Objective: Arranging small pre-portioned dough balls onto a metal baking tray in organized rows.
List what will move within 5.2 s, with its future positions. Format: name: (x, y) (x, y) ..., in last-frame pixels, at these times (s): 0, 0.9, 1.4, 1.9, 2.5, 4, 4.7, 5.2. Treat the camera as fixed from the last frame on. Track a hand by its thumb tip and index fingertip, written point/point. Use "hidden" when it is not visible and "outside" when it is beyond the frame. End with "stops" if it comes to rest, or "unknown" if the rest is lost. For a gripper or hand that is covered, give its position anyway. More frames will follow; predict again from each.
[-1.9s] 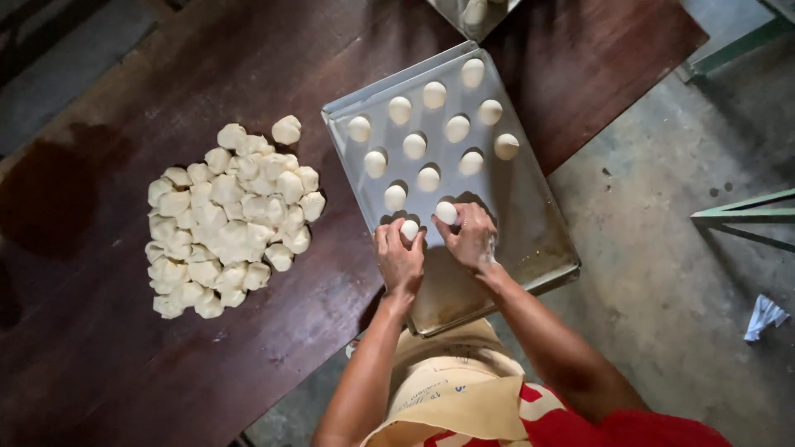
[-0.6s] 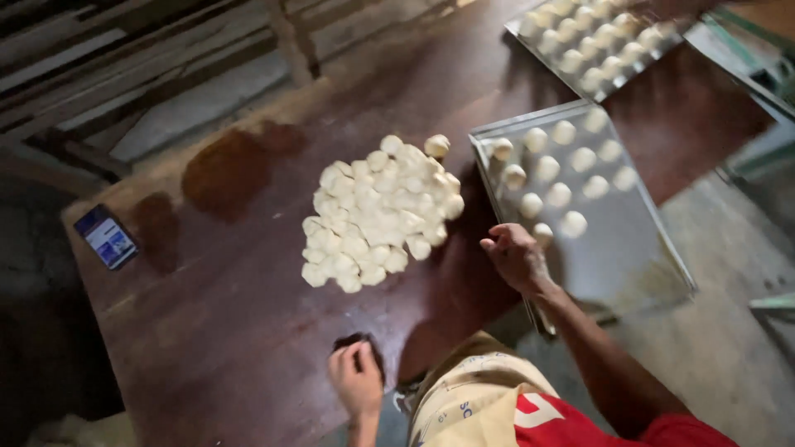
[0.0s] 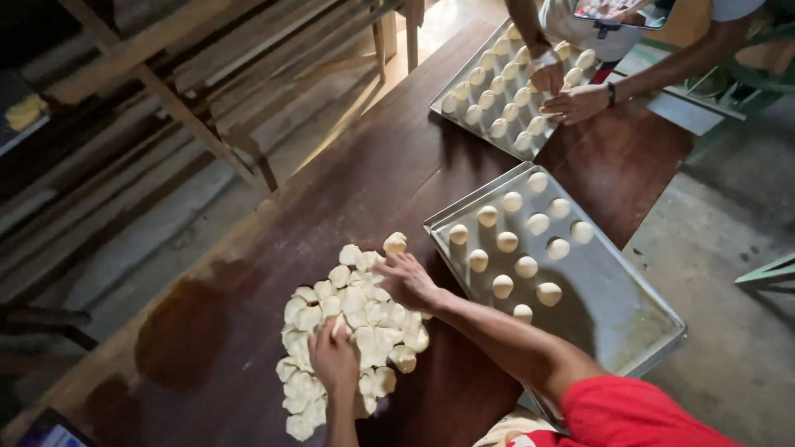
left hand: (338, 328)/(336, 319) outside (282, 445)/outside outside outside outside outside outside
right hand: (376, 284)/(370, 272) (402, 384)/(413, 380) (414, 381)/(429, 374) (419, 404)/(431, 397) (408, 389)/(419, 382) (423, 392)/(435, 399) (399, 392)/(424, 386) (413, 428)/(435, 404)

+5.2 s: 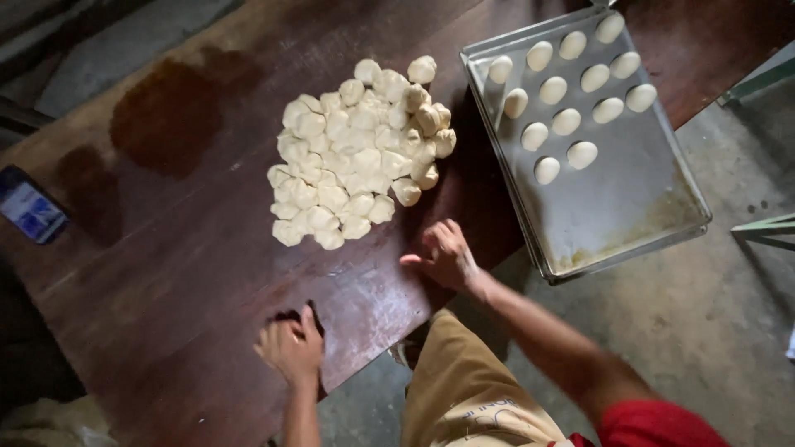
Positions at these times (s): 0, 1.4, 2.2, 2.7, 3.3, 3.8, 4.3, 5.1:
small dough ball: hidden (517, 262) (593, 152) (598, 153) (602, 140) (623, 138) hidden hidden
small dough ball: hidden (622, 226) (657, 125) (667, 125) stops
small dough ball: hidden hidden hidden hidden hidden hidden (372, 156) (305, 391)
left hand: (306, 308)/(303, 333) (533, 271)/(515, 243) (611, 157)/(593, 146) (570, 172)/(567, 151) (469, 311)/(454, 301) (375, 347)/(365, 340) (381, 165)/(367, 147) (298, 388)/(296, 385)
right hand: (401, 264)/(428, 247) (601, 228)/(605, 221) (630, 138)/(649, 129) (636, 153)/(664, 116) (595, 143)/(602, 130) (572, 159)/(575, 128) (596, 150)/(615, 130) (433, 164)/(423, 148)

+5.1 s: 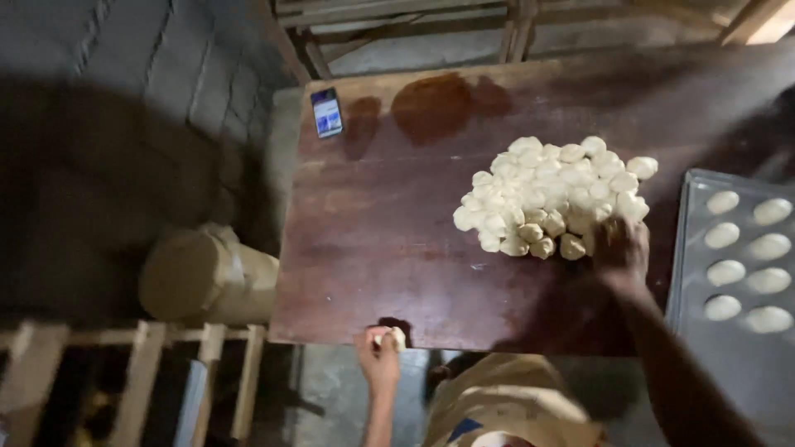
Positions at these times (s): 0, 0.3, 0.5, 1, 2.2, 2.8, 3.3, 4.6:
left hand: (388, 333)/(388, 330) (472, 309)/(461, 313) (454, 280)/(456, 279) (452, 261)/(444, 271) (421, 250)/(410, 261) (417, 254)/(403, 267) (429, 252)/(417, 262) (435, 282)/(422, 302)
right hand: (599, 244)/(597, 228) (569, 312)/(580, 314) (555, 277)/(569, 277) (563, 275)/(580, 279) (577, 266)/(597, 267) (591, 273)/(606, 286) (582, 262)/(602, 271) (584, 298)/(587, 313)

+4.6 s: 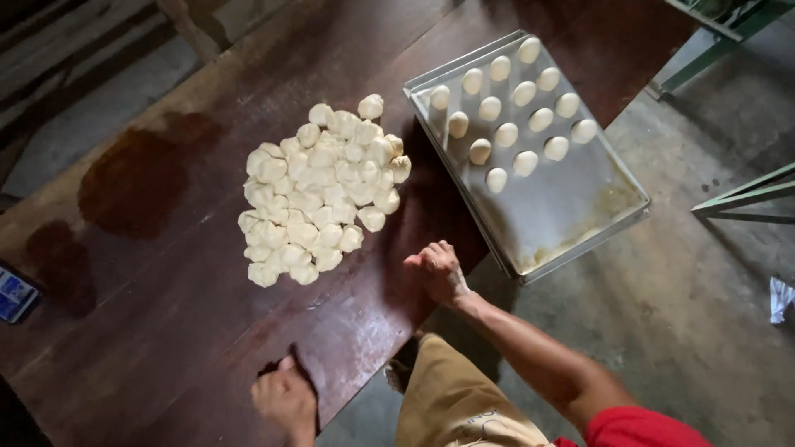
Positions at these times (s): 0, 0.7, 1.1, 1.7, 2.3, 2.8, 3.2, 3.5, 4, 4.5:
small dough ball: hidden (288, 414) (382, 412) (446, 288) (508, 220) (513, 212) (510, 211) (516, 207) stops
small dough ball: hidden (445, 247) (445, 325) (540, 227) (540, 201) (539, 197) (544, 190) stops
small dough ball: hidden hidden hidden hidden hidden hidden hidden hidden (376, 218) (329, 337)
left hand: (283, 360)/(288, 387) (305, 405)/(263, 410) (394, 404)/(372, 397) (457, 288)/(438, 274) (520, 224)/(502, 219) (518, 249)/(479, 229) (365, 391)/(359, 394) (348, 346)/(345, 350) (383, 216)/(377, 209) (297, 323)/(326, 315)
right hand: (411, 256)/(422, 266) (431, 258)/(443, 241) (430, 336)/(440, 335) (531, 236)/(542, 214) (526, 208)/(538, 192) (529, 211)/(545, 186) (514, 224)/(504, 198) (500, 219)/(518, 184) (420, 225)/(410, 215) (386, 201)/(389, 197)

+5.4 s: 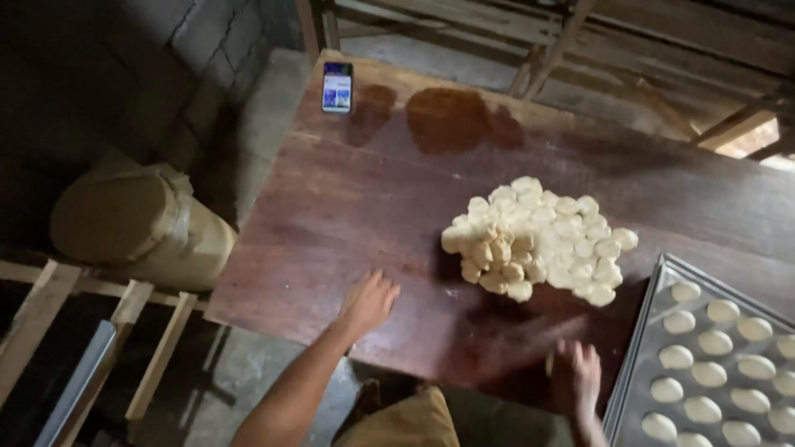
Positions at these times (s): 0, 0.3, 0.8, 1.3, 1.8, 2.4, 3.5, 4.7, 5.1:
small dough ball: hidden hidden hidden hidden hidden hidden hidden (362, 294) (424, 382)
small dough ball: (551, 364) hidden hidden hidden hidden hidden hidden (552, 360) (538, 418)
left hand: (398, 289)/(388, 292) (431, 297)/(426, 292) (422, 299)/(412, 298) (418, 313)/(403, 316) (391, 295)/(387, 297) (419, 296)/(398, 302) (400, 283)/(387, 295) (368, 300)/(351, 277) (423, 385)/(421, 362)
right hand: (560, 356)/(561, 341) (526, 336)/(525, 320) (512, 329)/(522, 337) (515, 346)/(522, 366) (534, 340)/(538, 339) (532, 356)/(523, 344) (514, 334)/(528, 347) (533, 361)/(556, 350) (522, 408)/(524, 409)

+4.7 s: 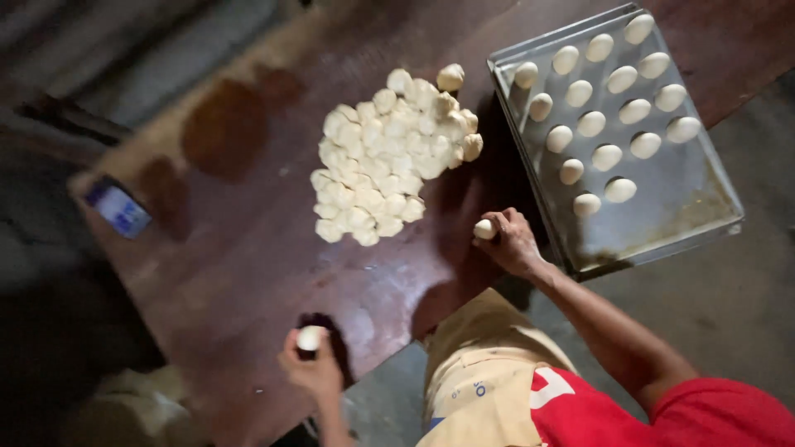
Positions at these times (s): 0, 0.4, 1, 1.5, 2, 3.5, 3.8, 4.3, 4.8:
small dough ball: (311, 338) (412, 347) (662, 204) (653, 183) (678, 170) (663, 180) stops
small dough ball: (486, 228) (509, 282) (683, 206) (693, 169) (705, 166) (705, 166) (705, 166) (705, 166) hidden
small dough ball: hidden hidden hidden hidden hidden (367, 239) (358, 228) (368, 298) hidden
small dough ball: hidden hidden hidden hidden hidden (473, 149) (474, 128) (468, 150) hidden
left hand: (322, 332)/(293, 332) (417, 344)/(401, 330) (661, 222)/(652, 193) (644, 204)/(638, 179) (604, 223)/(572, 192) (399, 265)/(381, 257) (374, 230)/(349, 217) (364, 293)/(354, 301) (401, 285)/(394, 295)
right hand: (475, 242)/(482, 218) (492, 289)/(497, 284) (662, 214)/(690, 194) (674, 174)/(696, 170) (650, 199)/(661, 167) (555, 198)/(561, 184) (470, 126)/(469, 108) (456, 160)/(471, 130) (457, 254)/(463, 247)

